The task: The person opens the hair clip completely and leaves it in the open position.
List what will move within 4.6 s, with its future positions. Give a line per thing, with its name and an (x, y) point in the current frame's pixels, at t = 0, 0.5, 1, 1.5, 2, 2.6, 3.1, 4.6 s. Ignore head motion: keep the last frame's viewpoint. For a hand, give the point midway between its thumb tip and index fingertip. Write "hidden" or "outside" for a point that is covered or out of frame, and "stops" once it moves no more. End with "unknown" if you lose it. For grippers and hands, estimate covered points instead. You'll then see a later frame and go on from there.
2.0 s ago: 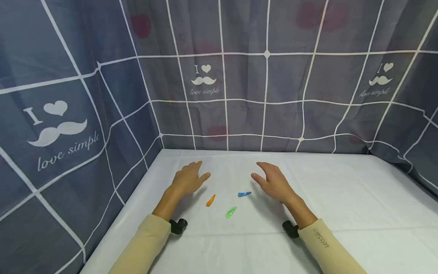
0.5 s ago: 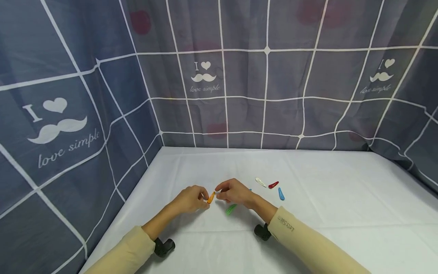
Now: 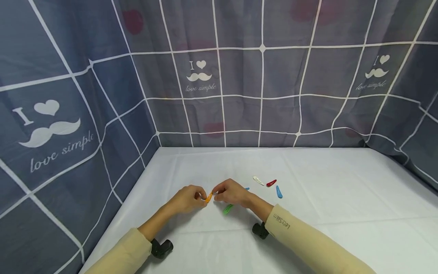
orange hair clip: (209, 198) (209, 198) (211, 197) (210, 200) (210, 200) (214, 189) (221, 184) (231, 193)
left hand: (204, 205) (203, 205) (204, 204) (203, 205) (202, 206) (208, 192) (217, 187) (228, 198)
right hand: (211, 198) (211, 199) (212, 199) (213, 203) (215, 204) (216, 195) (221, 188) (233, 199)

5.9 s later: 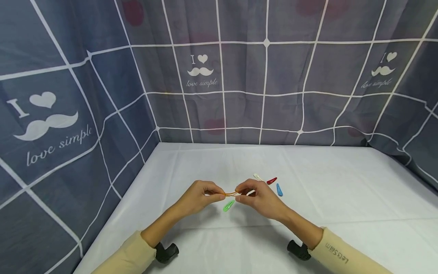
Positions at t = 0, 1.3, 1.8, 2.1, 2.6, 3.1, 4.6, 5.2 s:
orange hair clip: (231, 194) (214, 182) stops
left hand: (223, 199) (207, 186) (208, 188) (207, 188) (207, 188) (208, 188) (222, 208) (223, 210)
right hand: (233, 199) (218, 187) (218, 189) (219, 189) (219, 188) (220, 188) (231, 203) (233, 207)

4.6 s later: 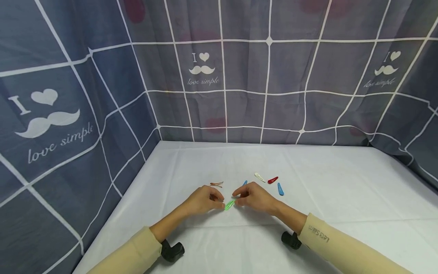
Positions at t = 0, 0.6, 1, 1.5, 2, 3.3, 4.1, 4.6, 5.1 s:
green hair clip: (230, 205) (230, 205) (231, 205) (231, 206) (231, 206) (226, 186) (227, 188) (227, 190) (226, 195)
left hand: (223, 207) (224, 209) (224, 210) (224, 212) (224, 211) (223, 189) (223, 190) (223, 193) (218, 199)
right hand: (233, 202) (234, 206) (236, 208) (236, 208) (235, 209) (228, 190) (231, 192) (230, 195) (227, 200)

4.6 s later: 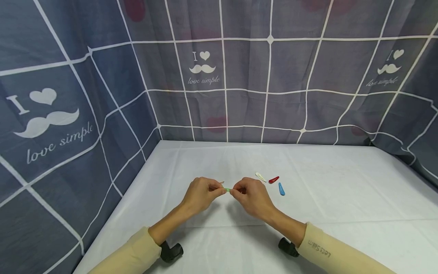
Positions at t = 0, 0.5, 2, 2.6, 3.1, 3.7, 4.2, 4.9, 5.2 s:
green hair clip: (228, 190) (226, 195) (215, 196) stops
left hand: (224, 193) (219, 199) (207, 199) (207, 198) (207, 199) (210, 193) (229, 184) (242, 186) (242, 189)
right hand: (231, 196) (228, 200) (219, 200) (220, 200) (221, 200) (223, 196) (242, 180) (247, 180) (246, 182)

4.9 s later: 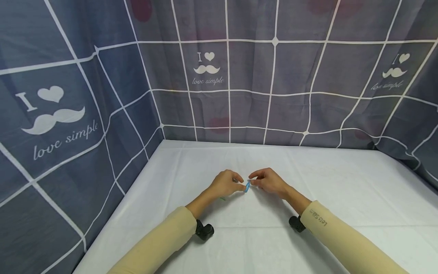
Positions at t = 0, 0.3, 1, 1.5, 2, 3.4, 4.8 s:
blue hair clip: (248, 186) (248, 185) (248, 186) (247, 186) (247, 186) (239, 175) (242, 180)
left hand: (244, 187) (244, 190) (243, 192) (242, 191) (241, 192) (235, 177) (238, 184)
right hand: (249, 182) (249, 184) (251, 189) (252, 190) (251, 191) (242, 179) (243, 185)

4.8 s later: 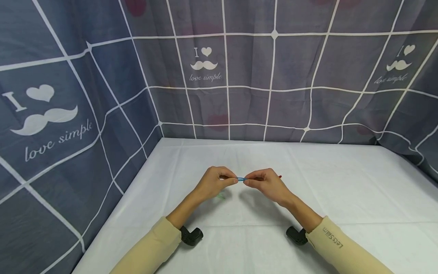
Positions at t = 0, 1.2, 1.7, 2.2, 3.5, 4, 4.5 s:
blue hair clip: (241, 179) (243, 186) (244, 189) (241, 183) (238, 181) stops
left hand: (237, 182) (237, 190) (238, 193) (237, 187) (233, 184) stops
right hand: (242, 184) (244, 191) (244, 193) (243, 187) stops

